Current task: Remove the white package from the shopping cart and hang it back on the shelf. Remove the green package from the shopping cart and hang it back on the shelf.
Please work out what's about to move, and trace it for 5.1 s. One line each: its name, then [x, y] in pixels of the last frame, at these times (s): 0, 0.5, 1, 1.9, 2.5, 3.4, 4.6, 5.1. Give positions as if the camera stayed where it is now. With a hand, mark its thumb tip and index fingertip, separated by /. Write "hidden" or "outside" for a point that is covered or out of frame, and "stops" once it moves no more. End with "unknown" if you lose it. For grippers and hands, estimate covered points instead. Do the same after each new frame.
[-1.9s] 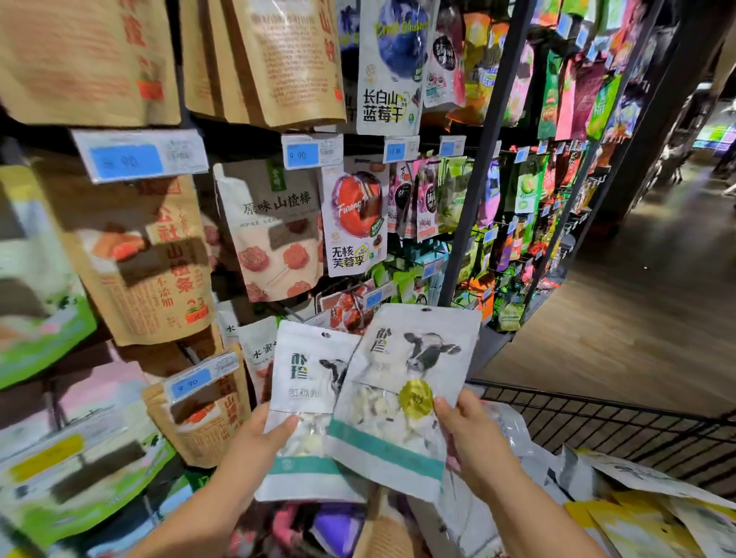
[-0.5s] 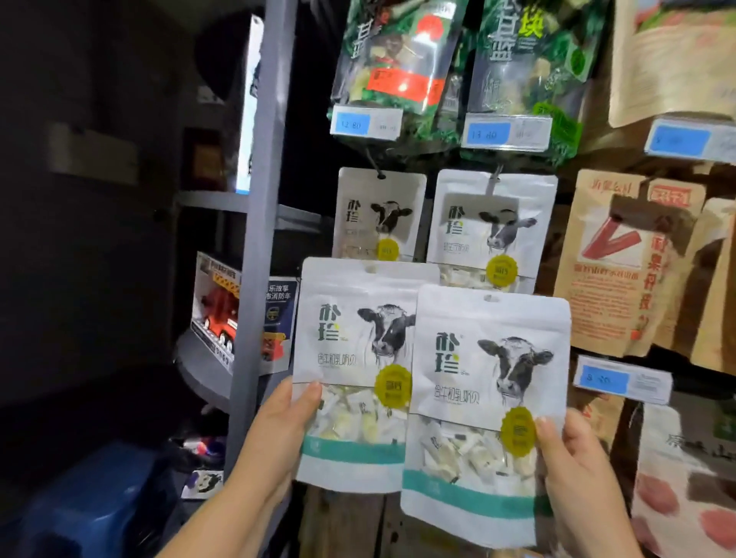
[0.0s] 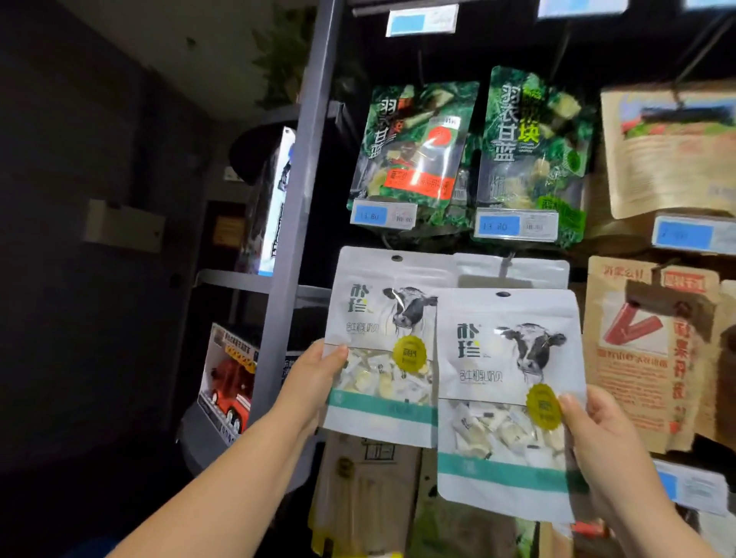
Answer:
white cow-print pouch with teal stripe: [385, 345] [371, 319] [366, 316] [355, 318] hidden hidden hidden hidden
white cow-print pouch with teal stripe: [508, 403] [478, 361] [466, 361] [447, 354] [383, 313] [377, 307] [415, 323] hidden
left hand: [345, 347]/[354, 343] [341, 321]/[347, 317] [338, 316]/[345, 313] [338, 311]/[338, 319] [359, 290]/[343, 286] [364, 300]/[354, 274] [606, 535]/[606, 510] unknown
right hand: [558, 393]/[547, 394] [521, 345]/[516, 360] [510, 348]/[500, 358] [491, 340]/[484, 349] [430, 306]/[421, 310] [419, 306]/[418, 314] [618, 532]/[613, 527] unknown

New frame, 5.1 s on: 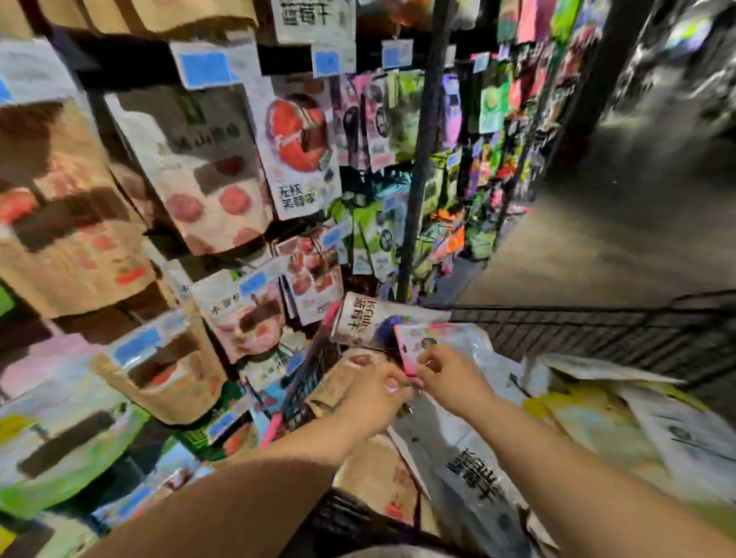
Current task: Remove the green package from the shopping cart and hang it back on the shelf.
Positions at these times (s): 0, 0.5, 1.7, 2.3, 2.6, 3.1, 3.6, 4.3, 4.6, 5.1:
green and yellow milk stick pouch: [598, 443] [598, 443] [652, 437] [596, 384] [569, 388] [464, 409] [459, 409] [457, 407] [456, 407] [419, 383]
white and yellow milk stick pouch: hidden hidden [590, 440] [590, 440] [590, 440] [590, 440] [593, 449] [595, 455] [596, 455] [603, 454]
left hand: [410, 392]/[407, 392] [459, 449]/[446, 439] [551, 438]/[540, 439] [540, 396]/[528, 391] [517, 424]/[527, 411] [445, 425]/[443, 413] [444, 423]/[439, 409] [442, 422]/[434, 407] [440, 425]/[428, 405] [410, 403]/[406, 388]
right hand: [416, 370]/[416, 369] [504, 450]/[509, 441] [620, 433]/[617, 449] [640, 367]/[644, 382] [629, 375]/[624, 388] [568, 484]/[599, 442] [602, 468]/[589, 466] [593, 489]/[604, 471] [628, 499]/[623, 499] [607, 408]/[616, 424]

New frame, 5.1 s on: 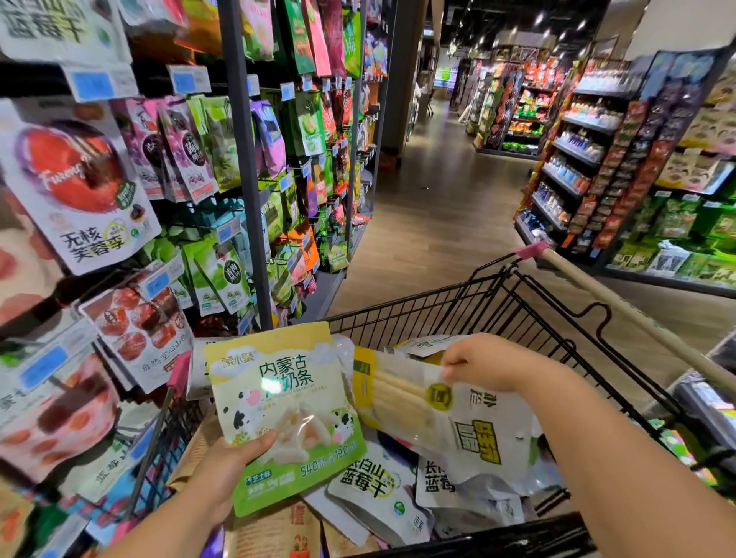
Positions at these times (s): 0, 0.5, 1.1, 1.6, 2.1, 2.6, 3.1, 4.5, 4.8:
green and yellow milk stick pouch: [285, 412] [290, 438] [309, 449] [317, 445] [322, 442] [316, 432] [264, 416] outside hidden
green and yellow milk stick pouch: hidden [457, 383] [457, 383] [462, 378] [460, 381] [445, 367] [377, 346] outside outside
white and yellow milk stick pouch: [443, 412] [423, 453] [408, 451] [354, 477] [281, 514] [281, 514] [281, 514] hidden hidden
left hand: [282, 436]/[276, 422] [287, 459]/[271, 437] [294, 463]/[283, 450] [307, 448]/[286, 449] [319, 455]/[309, 445] [310, 444]/[293, 449] [274, 432]/[259, 416] outside unknown
right hand: [439, 373]/[447, 383] [457, 402]/[462, 393] [442, 441]/[448, 452] [426, 421]/[435, 395] [445, 408]/[436, 390] [418, 377]/[412, 386] [408, 299]/[400, 326] outside outside

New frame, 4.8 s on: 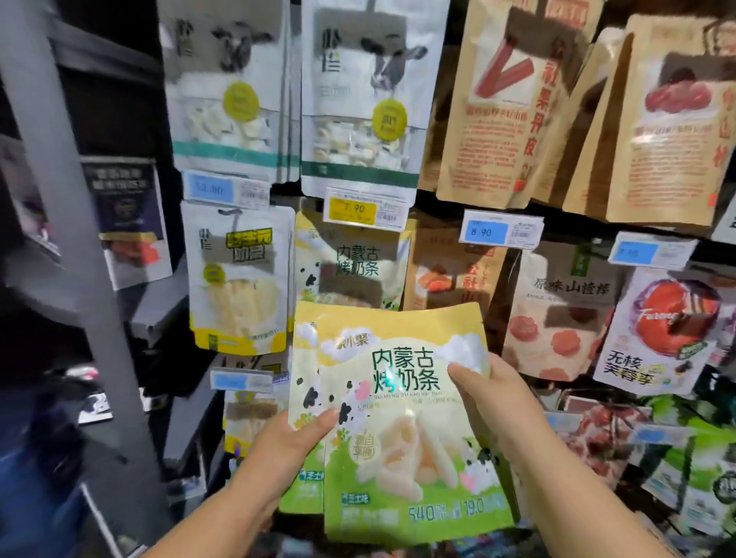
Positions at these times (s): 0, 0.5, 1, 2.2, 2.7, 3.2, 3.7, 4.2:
green and yellow milk stick pouch: [306, 403] [262, 367] [228, 352] [173, 333] [221, 333] [314, 334] [352, 317] [355, 308]
green and yellow milk stick pouch: [412, 423] [364, 376] [360, 329] [360, 305] [366, 296] [409, 269] hidden hidden
left hand: [343, 408]/[339, 401] [289, 369]/[291, 360] [223, 353]/[225, 349] [133, 343]/[142, 338] [174, 344]/[187, 342] [278, 332]/[285, 325] [313, 321]/[321, 316] [317, 308]/[324, 308]
right hand: [451, 364]/[447, 356] [398, 339]/[400, 328] [397, 298]/[399, 287] [397, 278]/[399, 273] [402, 285]/[410, 289] [358, 331]/[365, 318] [404, 316]/[401, 306] [406, 304]/[400, 297]

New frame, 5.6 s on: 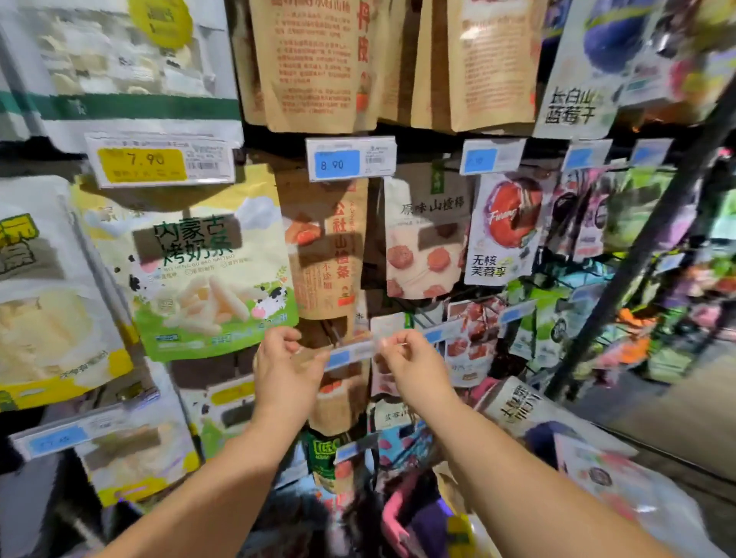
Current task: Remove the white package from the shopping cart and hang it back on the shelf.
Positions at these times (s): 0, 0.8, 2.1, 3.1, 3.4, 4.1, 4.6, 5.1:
white and yellow milk stick pouch: hidden outside outside outside outside [649, 557] [638, 533] [618, 509]
left hand: [323, 351]/[295, 337] outside outside outside outside outside outside [585, 548]/[586, 530]
right hand: [378, 339]/[385, 351] outside outside/[620, 553] [650, 515]/[644, 490] [692, 510]/[705, 500] outside outside outside

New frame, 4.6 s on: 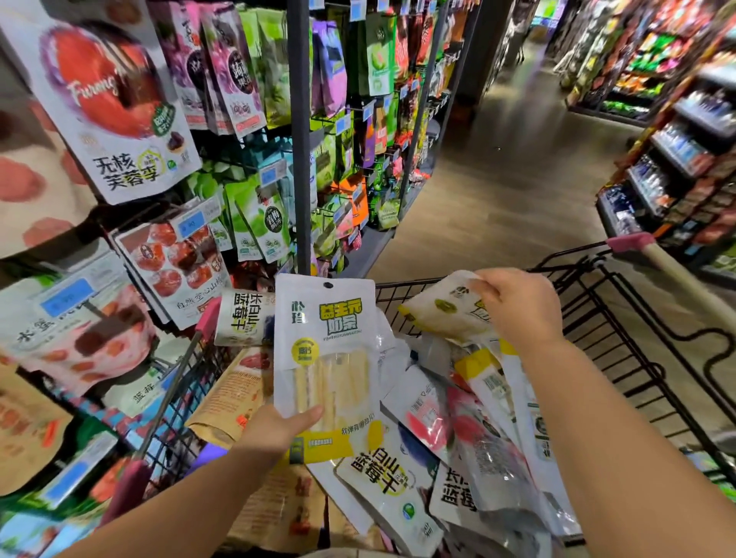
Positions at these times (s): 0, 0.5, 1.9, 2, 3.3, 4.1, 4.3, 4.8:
white and yellow milk stick pouch: [327, 368] [297, 365] [332, 397] [326, 394] hidden hidden hidden hidden
white and yellow milk stick pouch: [458, 308] [431, 402] [419, 388] [413, 386] outside hidden hidden hidden
left hand: [322, 407]/[316, 403] [291, 410]/[287, 396] [327, 432]/[323, 432] [321, 431]/[317, 423] unknown
right hand: [474, 279]/[475, 286] [396, 310]/[394, 311] [416, 398]/[420, 393] [422, 393]/[419, 391] outside unknown

